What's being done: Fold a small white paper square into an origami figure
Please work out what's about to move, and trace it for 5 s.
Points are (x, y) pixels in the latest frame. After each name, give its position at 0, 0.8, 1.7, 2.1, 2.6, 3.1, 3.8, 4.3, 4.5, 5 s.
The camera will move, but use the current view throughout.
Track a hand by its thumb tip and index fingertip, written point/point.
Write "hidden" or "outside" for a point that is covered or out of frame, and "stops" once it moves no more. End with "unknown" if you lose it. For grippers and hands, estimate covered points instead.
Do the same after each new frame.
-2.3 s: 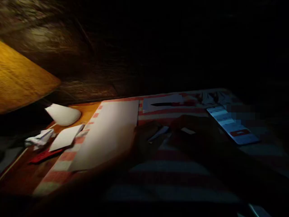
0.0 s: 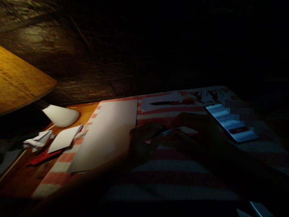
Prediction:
folded white origami paper: (169, 131) (167, 144) (167, 144) (167, 141) (166, 143) (164, 145) (162, 138) stops
left hand: (166, 134)/(169, 133) (167, 130)/(163, 137) (164, 128)/(163, 135) (170, 140)/(163, 141) (170, 143)/(163, 144) (169, 144)/(162, 144) (167, 137)/(164, 136) stops
right hand: (173, 131)/(170, 131) (166, 136)/(171, 137) (165, 136)/(169, 137) (166, 132)/(173, 134) (168, 135)/(173, 137) (166, 137)/(173, 138) (185, 107)/(186, 109) (193, 101)/(199, 105) (194, 101)/(199, 105) (173, 117)/(175, 121)

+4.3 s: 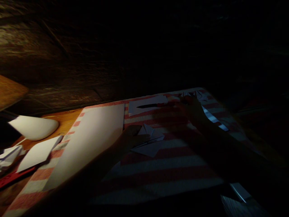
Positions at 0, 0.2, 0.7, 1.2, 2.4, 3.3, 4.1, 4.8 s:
folded white origami paper: (149, 140) (148, 141) (149, 139) (151, 145) (152, 142) (148, 132) (154, 134) (154, 135)
left hand: (152, 137)/(150, 138) (152, 138)/(150, 138) (153, 137)/(151, 136) (155, 145)/(149, 146) (152, 136)/(148, 143) (155, 135)/(153, 131) (149, 139)/(152, 127) (151, 134)/(153, 133)
right hand: (175, 103)/(181, 106) (176, 103)/(181, 106) (156, 120)/(159, 123) (153, 142)/(158, 142) (152, 137)/(154, 136) (151, 122)/(153, 132) (154, 120)/(158, 130) (154, 120)/(158, 130)

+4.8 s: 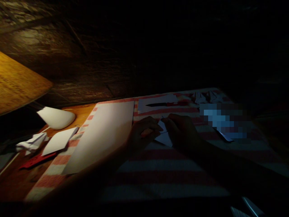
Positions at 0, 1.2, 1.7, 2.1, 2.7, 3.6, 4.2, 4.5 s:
folded white origami paper: (163, 134) (156, 135) (155, 126) (156, 125) (154, 127) (155, 129) (158, 134) (158, 132)
left hand: (161, 133)/(163, 132) (155, 123)/(152, 126) (160, 124)/(152, 119) (160, 125)/(158, 123) (159, 128)/(159, 124) (160, 131)/(159, 133) (164, 136)/(161, 134) (163, 133)/(160, 131)
right hand: (164, 119)/(167, 129) (154, 131)/(158, 134) (156, 126)/(163, 128) (157, 127)/(161, 130) (166, 122)/(165, 125) (162, 125)/(163, 125) (161, 125)/(164, 128) (163, 125)/(166, 127)

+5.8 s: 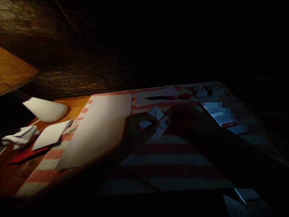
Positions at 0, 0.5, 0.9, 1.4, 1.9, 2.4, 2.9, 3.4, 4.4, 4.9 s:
left hand: (155, 125)/(157, 125) (160, 128)/(157, 122) (161, 127)/(159, 124) (162, 128)/(159, 124) (161, 126)/(160, 122) (158, 121)/(156, 120) (158, 121)/(156, 120) (157, 121)/(156, 118) (158, 129)/(157, 128) (160, 127)/(157, 128)
right hand: (165, 124)/(168, 122) (165, 124)/(166, 125) (165, 124)/(166, 123) (163, 124)/(168, 124) (166, 116)/(172, 113) (164, 119)/(168, 117) (163, 116)/(166, 120) (163, 118)/(168, 121) (163, 130)/(168, 129) (160, 122)/(168, 127)

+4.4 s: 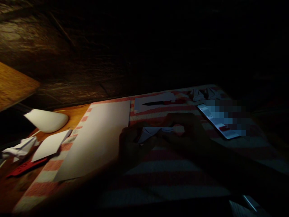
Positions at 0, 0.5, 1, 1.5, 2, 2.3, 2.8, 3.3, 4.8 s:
folded white origami paper: (156, 132) (154, 132) (156, 132) (156, 130) (158, 137) (158, 137) (158, 137) (149, 128) (160, 147)
left hand: (155, 136)/(154, 135) (157, 134)/(155, 135) (159, 132)/(157, 128) (159, 135)/(156, 136) (162, 139)/(160, 141) (162, 138)/(159, 141) (162, 142)/(157, 146) (154, 126)/(151, 118) (165, 147)/(160, 147)
right hand: (159, 137)/(164, 135) (156, 129)/(165, 133) (157, 129)/(164, 131) (158, 131)/(168, 136) (160, 141)/(161, 140) (160, 139)/(163, 139) (160, 139)/(164, 142) (156, 128)/(162, 129) (156, 134)/(165, 138)

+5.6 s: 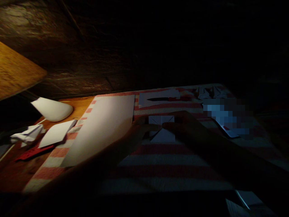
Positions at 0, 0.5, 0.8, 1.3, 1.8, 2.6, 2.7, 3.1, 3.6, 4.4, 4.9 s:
folded white origami paper: (162, 128) (163, 127) (165, 128) (166, 122) (166, 122) (162, 126) (162, 126) (161, 126) (160, 128) (160, 130) (160, 132)
left hand: (162, 128)/(162, 119) (163, 129)/(162, 121) (160, 120)/(155, 129) (163, 124)/(159, 129) (163, 127)/(156, 131) (163, 128)/(161, 126) (163, 128)/(160, 127) (163, 129)/(161, 125) (164, 132)/(161, 130) (163, 133)/(163, 124) (163, 135)/(159, 133)
right hand: (162, 125)/(161, 125) (161, 129)/(162, 128) (161, 129)/(161, 128) (164, 121)/(165, 123) (164, 123)/(164, 122) (162, 130)/(161, 125) (162, 130)/(161, 125) (162, 129)/(161, 121) (163, 125)/(160, 115) (165, 126)/(164, 125) (167, 127)/(164, 126)

